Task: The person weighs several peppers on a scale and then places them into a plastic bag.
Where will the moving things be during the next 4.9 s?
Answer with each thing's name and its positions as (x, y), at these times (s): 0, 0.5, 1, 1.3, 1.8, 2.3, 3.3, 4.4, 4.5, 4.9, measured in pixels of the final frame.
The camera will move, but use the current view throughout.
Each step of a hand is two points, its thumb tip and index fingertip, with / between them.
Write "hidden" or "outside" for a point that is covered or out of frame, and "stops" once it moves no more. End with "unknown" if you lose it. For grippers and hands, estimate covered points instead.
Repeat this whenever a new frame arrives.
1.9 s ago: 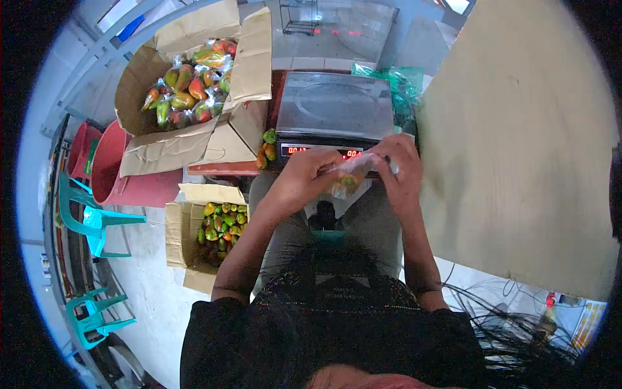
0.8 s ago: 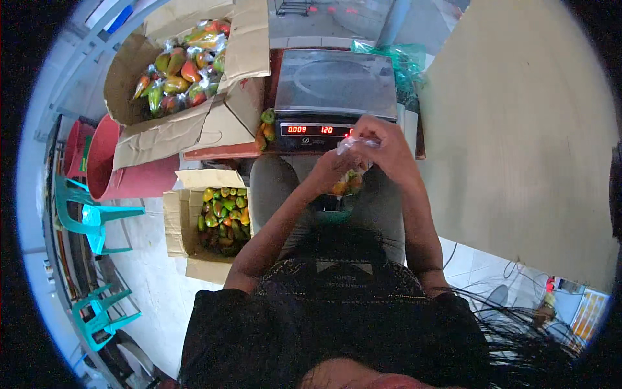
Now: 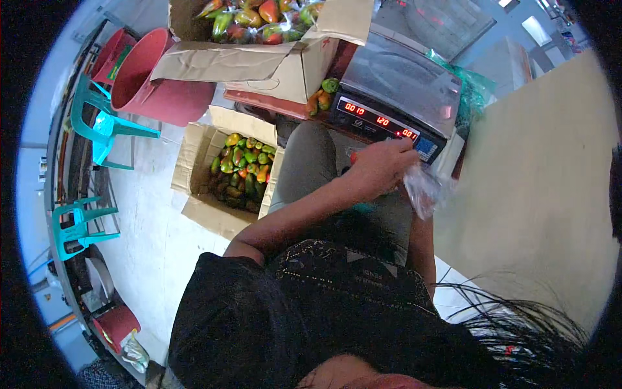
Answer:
clear plastic bag of peppers: (374, 167) (366, 182) (381, 177) (380, 173) (388, 174) (394, 171) (382, 173) (396, 159) (393, 154) (391, 156)
left hand: (403, 173)/(412, 162) (429, 110)/(431, 92) (404, 133)/(412, 117) (373, 73)/(373, 59) (387, 120)/(390, 120) (382, 103)/(380, 100) (353, 44)/(345, 59) (394, 94)/(396, 67) (378, 124)/(386, 90) (397, 141)/(402, 127)
right hand: (395, 172)/(396, 157) (374, 168)/(361, 163) (375, 157)/(362, 161) (378, 159)/(368, 163) (382, 161)/(367, 160) (389, 155)/(377, 150) (391, 159)/(378, 159) (401, 138)/(386, 138) (396, 132)/(383, 133) (400, 117)/(393, 108)

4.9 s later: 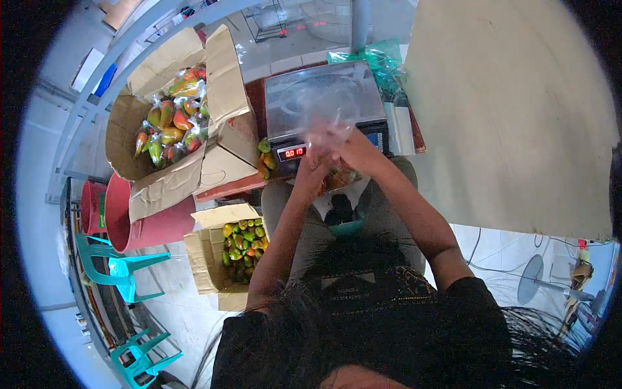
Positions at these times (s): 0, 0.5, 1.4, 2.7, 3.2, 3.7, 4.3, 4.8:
clear plastic bag of peppers: (337, 175) (338, 181) (328, 185) (326, 178) (337, 172) (362, 171) (338, 122) (322, 128)
left hand: (336, 159)/(335, 143) (335, 167)/(336, 164) (324, 179)/(323, 168) (320, 180)/(325, 168) (330, 160)/(327, 150) (353, 152)/(350, 147) (318, 107)/(316, 113) (308, 121)/(302, 131)
right hand: (318, 141)/(311, 137) (353, 103)/(345, 114) (331, 172)/(334, 166) (364, 173)/(371, 176) (392, 132)/(395, 136) (367, 118)/(362, 125) (326, 159)/(316, 164) (346, 155)/(347, 152)

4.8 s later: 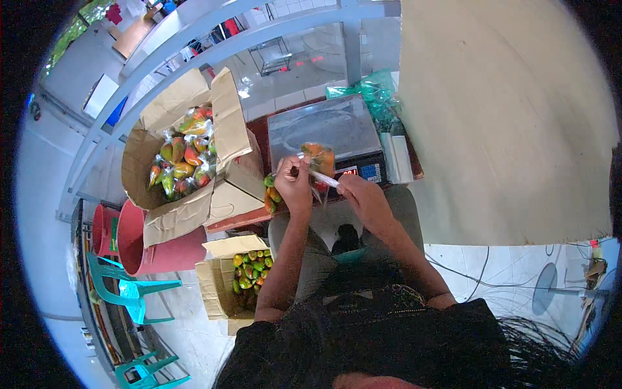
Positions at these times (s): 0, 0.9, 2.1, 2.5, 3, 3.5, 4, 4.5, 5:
clear plastic bag of peppers: (319, 163) (360, 222) (338, 168) (336, 187) (335, 197) (355, 213) (377, 183) (349, 167) (349, 174)
left hand: (306, 158)/(302, 167) (353, 210)/(351, 204) (318, 169)/(314, 170) (330, 181)/(325, 179) (321, 173)/(315, 175) (343, 200)/(338, 192) (350, 179)/(351, 175) (323, 168)/(325, 170) (327, 171)/(325, 177)
right hand: (342, 187)/(344, 184) (369, 177)/(363, 182) (329, 196)/(328, 207) (350, 184)/(351, 179) (351, 181)/(351, 175) (362, 182)/(359, 175) (377, 185)/(349, 176) (336, 184)/(329, 191) (333, 189)/(337, 190)

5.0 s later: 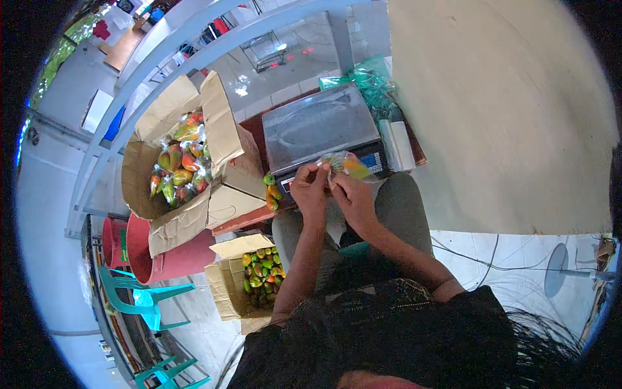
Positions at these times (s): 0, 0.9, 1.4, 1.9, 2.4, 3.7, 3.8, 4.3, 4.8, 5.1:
clear plastic bag of peppers: (348, 166) (338, 179) (336, 166) (337, 162) (345, 171) (345, 183) (345, 182) (352, 190) (348, 192) (341, 197)
left hand: (326, 165)/(324, 170) (328, 165)/(325, 164) (335, 169)/(329, 153) (338, 173)/(332, 152) (338, 180)/(335, 160) (333, 166)/(325, 163) (335, 167)/(327, 164) (340, 175)/(335, 170) (334, 176)/(331, 173) (332, 177)/(331, 171)
right hand: (332, 183)/(337, 184) (334, 153)/(339, 156) (337, 152)/(341, 147) (339, 159)/(342, 148) (355, 160)/(358, 153) (345, 163)/(345, 159) (346, 167)/(346, 163) (347, 168)/(347, 167) (342, 168)/(343, 163) (339, 179)/(344, 172)

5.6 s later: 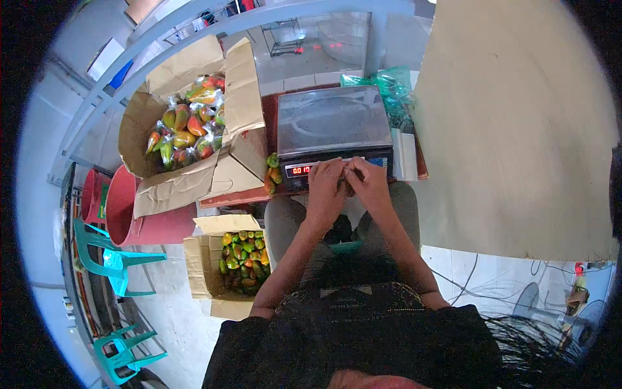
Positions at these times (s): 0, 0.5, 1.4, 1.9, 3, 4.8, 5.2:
clear plastic bag of peppers: (347, 188) (359, 198) (356, 213) (339, 208) (196, 115) (186, 119) (195, 115)
empty clear plastic bag: (407, 157) (407, 157) (407, 157) (407, 157) (407, 157) (407, 157) (405, 144)
left hand: (346, 179)/(346, 161) (356, 178)/(359, 170) (353, 187)/(358, 178) (322, 187)/(331, 184) (186, 113)/(186, 108) (172, 129)/(164, 118) (180, 115)/(177, 113)
right hand: (346, 171)/(350, 170) (367, 164)/(369, 168) (362, 170)/(366, 173) (342, 171)/(347, 172) (400, 174)/(396, 178) (394, 166)/(401, 157) (408, 156)/(409, 155)

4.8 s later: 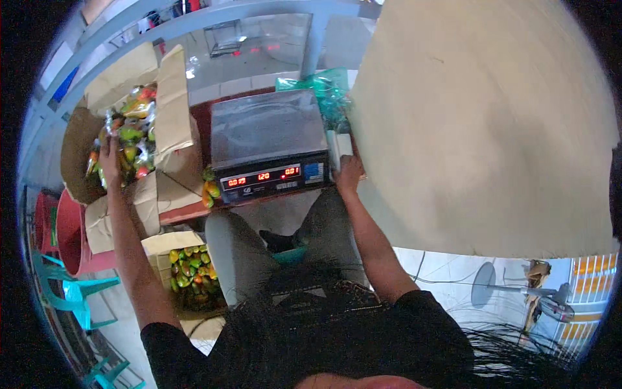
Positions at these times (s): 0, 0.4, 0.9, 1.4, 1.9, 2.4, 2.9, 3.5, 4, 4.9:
left hand: (116, 142)/(108, 131) (123, 128)/(121, 125) (118, 131)/(118, 128) (121, 129)/(123, 124) (121, 125)/(123, 123) (121, 128)/(121, 126) (119, 129)/(120, 129) (114, 134)/(114, 133) (115, 136)/(112, 136) (154, 157)/(152, 154)
right hand: (337, 169)/(344, 160) (350, 158)/(352, 158) (343, 156)/(348, 154) (358, 156)/(360, 158) (357, 154)/(364, 149) (355, 158)/(356, 156) (343, 157)/(352, 153) (352, 158)/(354, 158) (350, 158)/(352, 156) (353, 142)/(357, 142)

